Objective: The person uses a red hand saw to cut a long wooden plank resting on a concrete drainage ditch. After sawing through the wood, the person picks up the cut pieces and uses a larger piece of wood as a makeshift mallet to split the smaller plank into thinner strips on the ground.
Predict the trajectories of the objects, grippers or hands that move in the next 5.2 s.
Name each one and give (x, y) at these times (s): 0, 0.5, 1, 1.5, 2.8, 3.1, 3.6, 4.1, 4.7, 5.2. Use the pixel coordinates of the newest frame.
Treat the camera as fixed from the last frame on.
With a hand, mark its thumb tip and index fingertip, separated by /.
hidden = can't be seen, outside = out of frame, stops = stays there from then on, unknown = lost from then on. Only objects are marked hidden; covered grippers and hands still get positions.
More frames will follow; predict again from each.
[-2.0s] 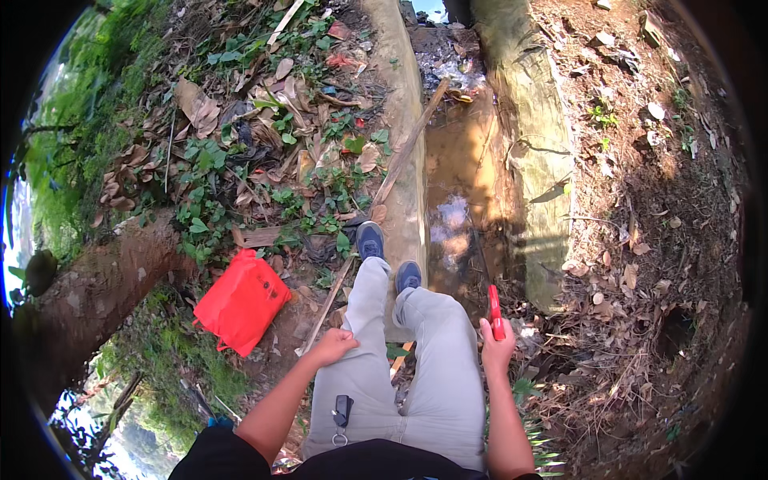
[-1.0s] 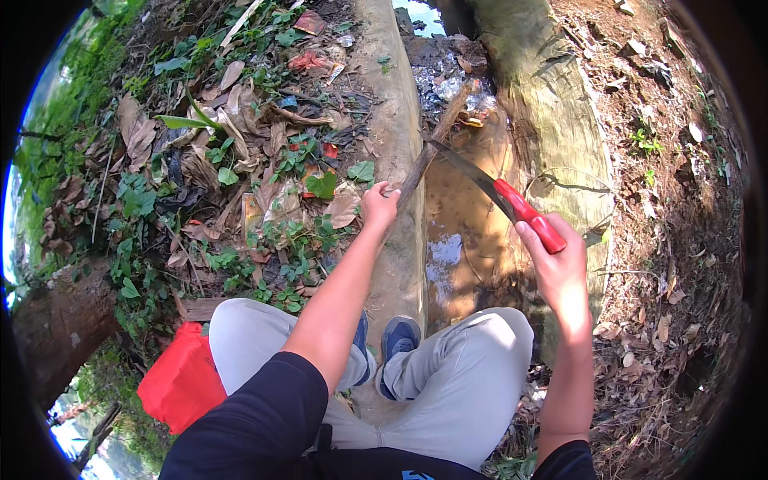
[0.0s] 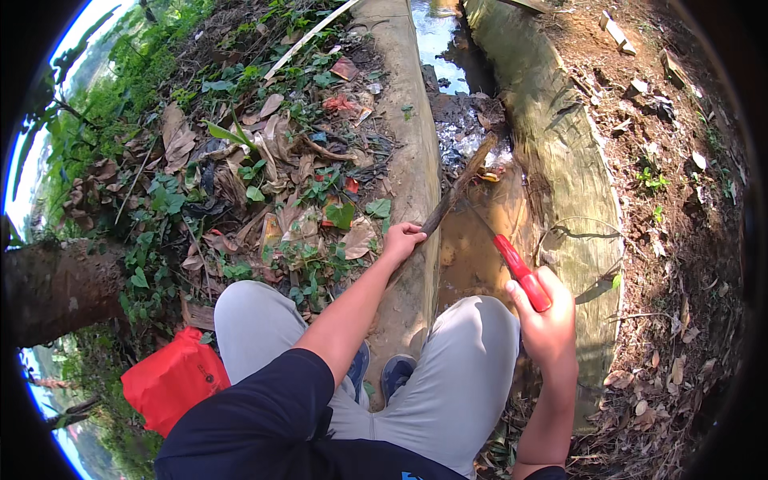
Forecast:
red-handled hand saw: (498, 240) (490, 238) (473, 225) (484, 229) (499, 222) (585, 196) (508, 227) (495, 237) (492, 231) (496, 236)
right hand: (512, 283)/(531, 299) (504, 281)/(517, 295) (482, 262)/(497, 271) (508, 257)/(521, 270) (532, 245)/(544, 255) (627, 289)/(625, 301) (543, 278)/(548, 281) (525, 275)/(529, 277) (520, 272)/(525, 266) (534, 278)/(538, 272)

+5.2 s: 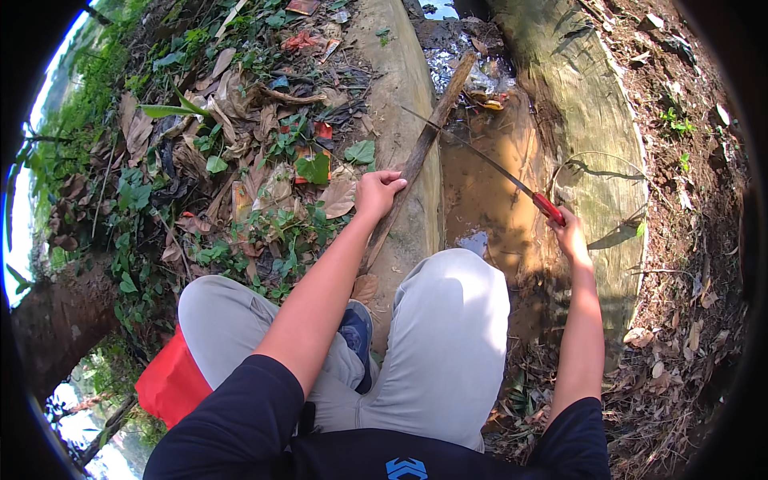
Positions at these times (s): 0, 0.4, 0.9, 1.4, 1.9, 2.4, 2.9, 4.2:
red-handled hand saw: (502, 172) (481, 158) (488, 166) (457, 143) (459, 152) (437, 131) (461, 147) (490, 172)
left hand: (404, 182)/(397, 175) (401, 186)/(392, 179) (393, 186)/(383, 180) (395, 185)/(383, 186) (391, 186)/(380, 186) (388, 186)/(378, 185) (391, 186)/(381, 185) (396, 185)/(384, 184)
right hand: (550, 221)/(554, 214) (533, 203)/(538, 195) (541, 211)/(539, 205) (515, 182)/(511, 179) (514, 196)/(510, 193) (489, 169)/(484, 164) (517, 195)/(514, 189) (539, 219)/(533, 210)

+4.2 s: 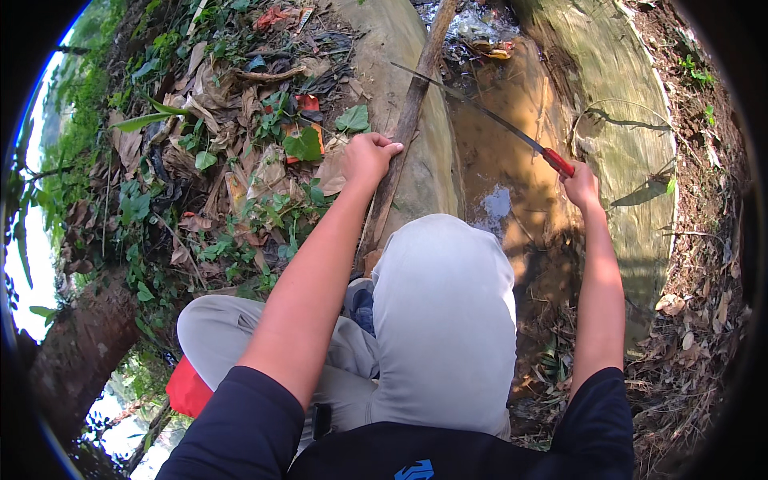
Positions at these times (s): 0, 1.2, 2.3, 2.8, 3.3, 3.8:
red-handled hand saw: (506, 125) (463, 96) (474, 107) (501, 116) (582, 99) (609, 347)
left hand: (401, 148)/(388, 148) (395, 146)/(381, 149) (399, 149)/(388, 148) (398, 149)/(386, 148) (353, 178)/(337, 181) (251, 395)/(266, 393)
right hand: (565, 175)/(558, 165) (533, 140)/(523, 127) (543, 147)/(534, 139) (561, 196)/(562, 190) (592, 219)/(597, 203) (634, 385)/(623, 393)

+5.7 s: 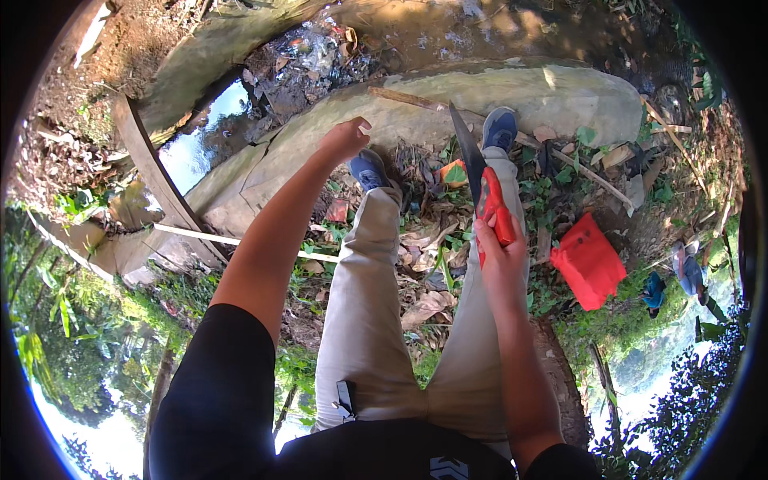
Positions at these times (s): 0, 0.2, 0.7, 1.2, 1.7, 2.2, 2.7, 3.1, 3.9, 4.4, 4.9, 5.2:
red-handled hand saw: (480, 182) (483, 162) (492, 144) (488, 146) (485, 145) (467, 124) (444, 135) (447, 135) (462, 135) (435, 130) (416, 144) (414, 143)
long thin wooden plank: (510, 134) (510, 134) (487, 114) (483, 121) (479, 122) (462, 119) (462, 123) (464, 128) (456, 113) (446, 112) (447, 128) (445, 128)
left hand: (366, 139)/(366, 129) (392, 152)/(393, 141) (407, 114)/(416, 98) (412, 110)/(416, 109) (414, 126)/(408, 114) (399, 122)/(400, 119) (402, 123)/(399, 121) (400, 135)/(396, 133) (384, 107)/(380, 106) (381, 108)/(377, 108) (380, 133)/(376, 132) (382, 138)/(378, 136)
right hand: (482, 218)/(490, 224) (474, 200)/(479, 207) (491, 191)/(500, 195) (489, 194)/(498, 196) (483, 193)/(494, 196) (467, 165)/(477, 168) (451, 170)/(460, 172) (461, 163)/(470, 164) (474, 172)/(482, 172) (444, 165)/(452, 166) (419, 177)/(427, 179) (420, 177)/(428, 177)

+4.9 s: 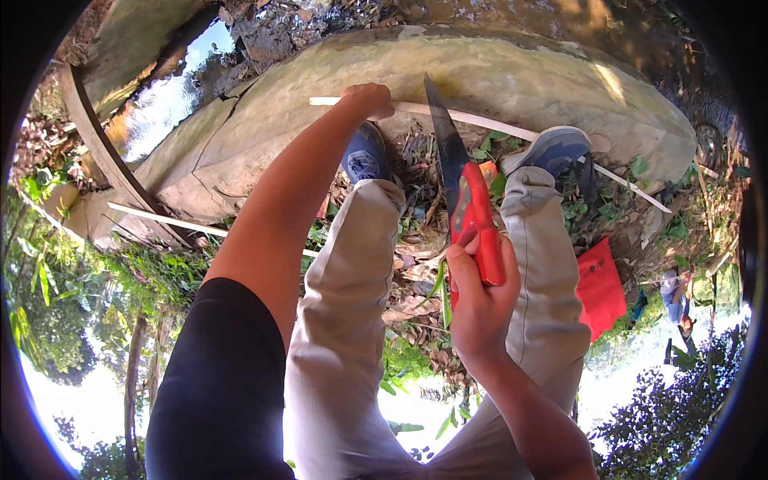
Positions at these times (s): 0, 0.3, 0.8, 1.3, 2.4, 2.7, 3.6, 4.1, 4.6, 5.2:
red-handled hand saw: (461, 178) (461, 181) (464, 198) (441, 188) (469, 177) (483, 161) (545, 82) (476, 88) (456, 131) (421, 154)
long thin wooden plank: (492, 125) (491, 125) (490, 125) (495, 126) (489, 107) (490, 120) (490, 111) (469, 113) (486, 118) (479, 115)
left hand: (386, 106)/(380, 103) (388, 114)/(382, 110) (389, 116)/(381, 111) (385, 116)/(382, 112) (382, 83)/(382, 76) (380, 100)/(378, 93) (380, 89)/(379, 84) (379, 102)/(379, 98) stops
right hand: (455, 250)/(468, 254) (461, 257)/(474, 260) (468, 282)/(483, 285) (419, 274)/(439, 271) (459, 258)/(475, 262) (482, 236)/(497, 239) (583, 122)/(576, 132) (497, 149)/(496, 157) (455, 186)/(454, 193) (411, 207)/(414, 209)

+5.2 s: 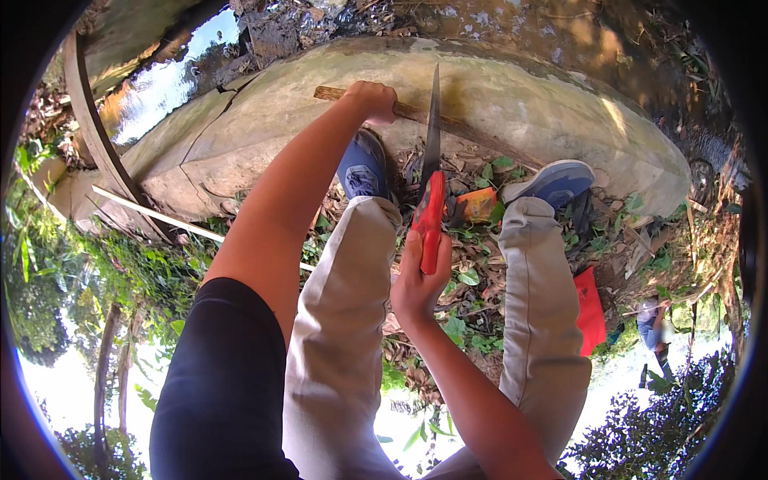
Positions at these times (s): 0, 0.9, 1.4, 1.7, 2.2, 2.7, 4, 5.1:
red-handled hand saw: (431, 178) (444, 138) (427, 197) (436, 180) (440, 142) (439, 184) (488, 196) (493, 186)
long thin wooden plank: (486, 139) (485, 140) (483, 141) (488, 143) (488, 141) (491, 145) (503, 140) (500, 133)
left hand: (387, 114)/(384, 106) (387, 116)/(386, 109) (382, 117)/(382, 110) (384, 116)/(383, 109) (381, 116)/(382, 109) (380, 115)/(384, 108) (387, 94)/(390, 94) (394, 88)/(386, 81)
right hand: (415, 233)/(417, 234) (439, 188)/(433, 200) (416, 241)/(414, 250) (426, 224)/(424, 237) (420, 205)/(421, 214) (420, 234)/(423, 240) (471, 255)/(477, 270) (484, 232)/(489, 234)

